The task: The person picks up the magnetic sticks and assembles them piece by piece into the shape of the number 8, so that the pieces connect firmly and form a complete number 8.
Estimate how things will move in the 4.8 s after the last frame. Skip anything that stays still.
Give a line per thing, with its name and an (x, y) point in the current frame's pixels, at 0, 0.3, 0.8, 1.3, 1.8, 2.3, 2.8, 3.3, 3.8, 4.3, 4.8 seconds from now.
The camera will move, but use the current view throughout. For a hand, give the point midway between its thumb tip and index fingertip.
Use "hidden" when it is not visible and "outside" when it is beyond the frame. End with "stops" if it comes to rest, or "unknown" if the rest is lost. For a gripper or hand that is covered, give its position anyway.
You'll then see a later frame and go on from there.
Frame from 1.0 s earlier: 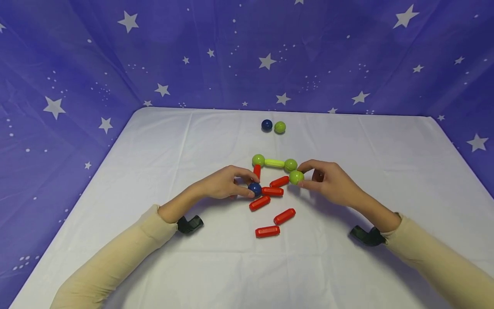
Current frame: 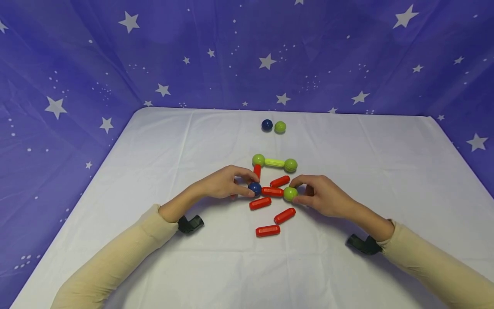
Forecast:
red magnetic stick: (280, 181) (280, 181) (280, 181) (280, 181) (280, 181) (278, 181) (275, 181) (274, 182) (285, 178) (302, 173) (302, 172)
right hand: (291, 197) (291, 197) (291, 196) (290, 195) (288, 188) (281, 181) (276, 179) (273, 182) (285, 178) (305, 174) (305, 173)

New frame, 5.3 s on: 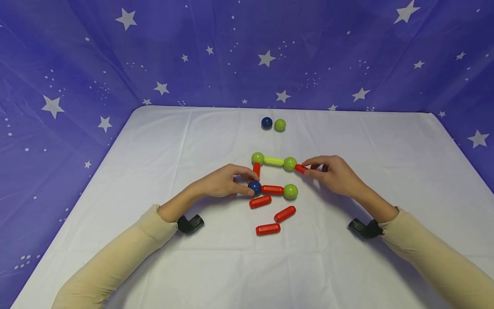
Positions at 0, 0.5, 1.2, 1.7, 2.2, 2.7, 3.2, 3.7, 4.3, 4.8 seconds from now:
red magnetic stick: (303, 170) (302, 176) (299, 176) (294, 175) (291, 175) (289, 176) (289, 176) (288, 174) stops
right hand: (304, 171) (301, 176) (297, 176) (291, 176) (287, 176) (286, 176) (283, 182) (284, 184) (285, 187) (285, 188)

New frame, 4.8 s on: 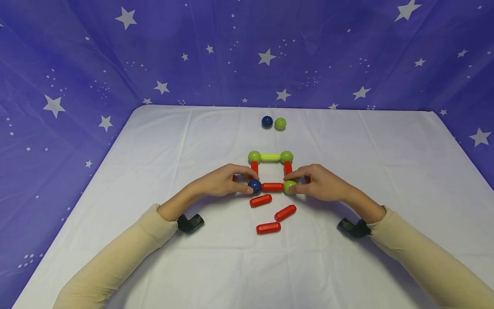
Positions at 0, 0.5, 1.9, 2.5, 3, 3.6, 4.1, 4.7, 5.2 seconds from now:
red magnetic stick: (261, 201) (261, 201) (260, 212) (259, 211) (242, 203) (243, 198) (245, 200) (251, 204) (254, 204)
left hand: (254, 188) (252, 189) (255, 214) (256, 214) (239, 206) (239, 198) (244, 199) (251, 204) (254, 205)

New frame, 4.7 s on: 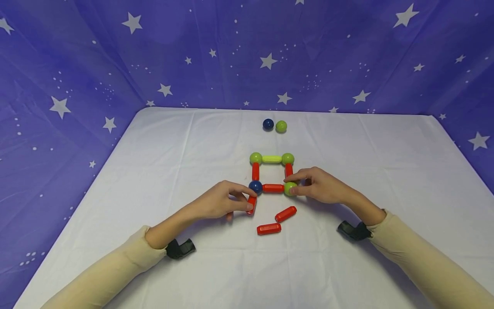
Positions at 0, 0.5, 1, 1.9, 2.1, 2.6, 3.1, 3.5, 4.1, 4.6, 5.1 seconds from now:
blue magnetic ball: (268, 124) (268, 124) (268, 124) (268, 124) (268, 124) (269, 126) (270, 127) (270, 131) (261, 163) (245, 193) (251, 218)
left hand: (252, 205) (255, 206) (254, 203) (266, 121) (266, 121) (269, 123) (269, 126) (269, 130) (259, 162) (244, 194) (249, 219)

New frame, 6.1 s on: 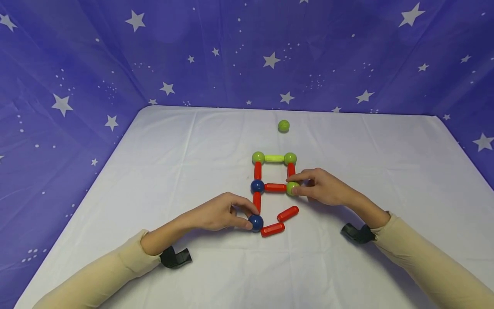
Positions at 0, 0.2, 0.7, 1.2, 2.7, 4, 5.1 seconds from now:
right hand: (288, 189) (288, 189) (289, 189) (289, 189) (288, 189) (276, 228) (278, 233)

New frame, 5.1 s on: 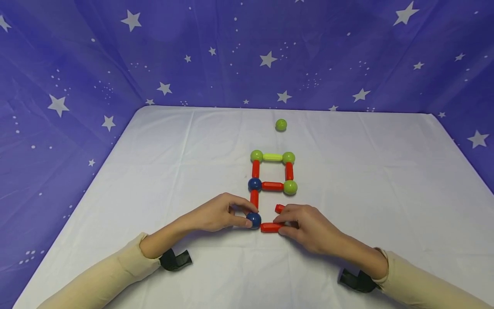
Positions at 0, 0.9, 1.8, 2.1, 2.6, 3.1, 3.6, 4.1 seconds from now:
green magnetic ball: (281, 125) (281, 125) (281, 125) (281, 125) (280, 125) (280, 125) (282, 126) (281, 153)
right hand: (276, 231) (276, 224) (299, 166) (293, 138) (282, 122) (282, 123) (282, 124) (283, 153)

